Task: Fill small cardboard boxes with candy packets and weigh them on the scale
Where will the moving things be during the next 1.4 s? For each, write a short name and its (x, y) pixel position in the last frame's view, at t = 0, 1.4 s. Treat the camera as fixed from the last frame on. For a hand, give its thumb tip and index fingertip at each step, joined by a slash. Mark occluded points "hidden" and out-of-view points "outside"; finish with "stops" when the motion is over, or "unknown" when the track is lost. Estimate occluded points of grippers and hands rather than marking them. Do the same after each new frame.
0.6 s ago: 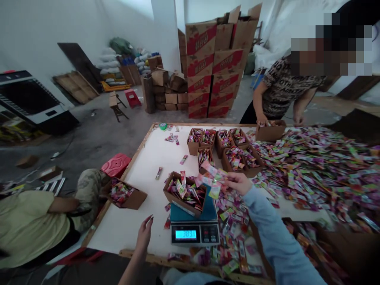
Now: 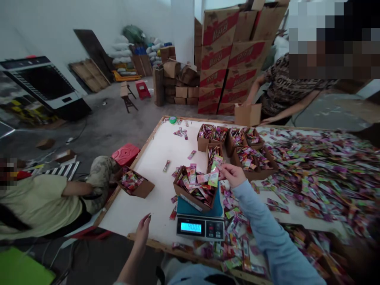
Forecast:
left hand: (148, 217)/(150, 214) (154, 210)/(156, 208)
right hand: (218, 167)/(219, 173) (208, 172)/(209, 175)

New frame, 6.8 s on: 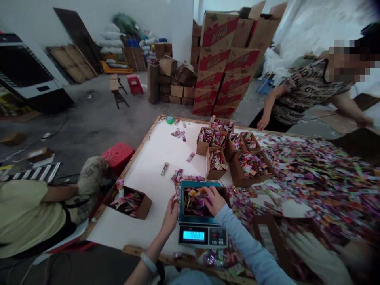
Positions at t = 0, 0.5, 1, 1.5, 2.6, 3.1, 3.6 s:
bunch of pink and orange candy packets: hidden (208, 198) (227, 190) (218, 194) (223, 188) (265, 175) hidden
right hand: (206, 199)/(201, 189) (218, 194)/(212, 190) (237, 190)/(239, 184) (228, 192)/(227, 186) (227, 181)/(231, 177) (272, 171)/(281, 168) (242, 182)/(248, 180)

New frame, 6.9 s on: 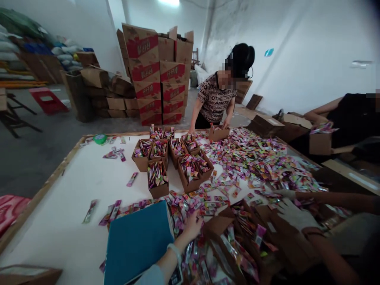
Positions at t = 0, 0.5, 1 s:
small cardboard box of candy: (235, 247) (199, 243) hidden
left hand: (201, 219)/(201, 212) (170, 220)/(171, 219) (59, 266)/(79, 253)

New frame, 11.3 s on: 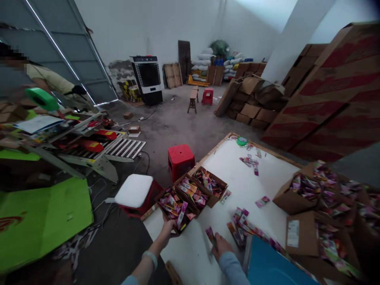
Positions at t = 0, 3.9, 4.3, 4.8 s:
small cardboard box of candy: (176, 210) (187, 192) stops
left hand: (177, 225)/(169, 211) (242, 239)/(240, 235) (243, 245)/(241, 241) (248, 257)/(247, 251)
right hand: (213, 243)/(209, 232) outside unknown

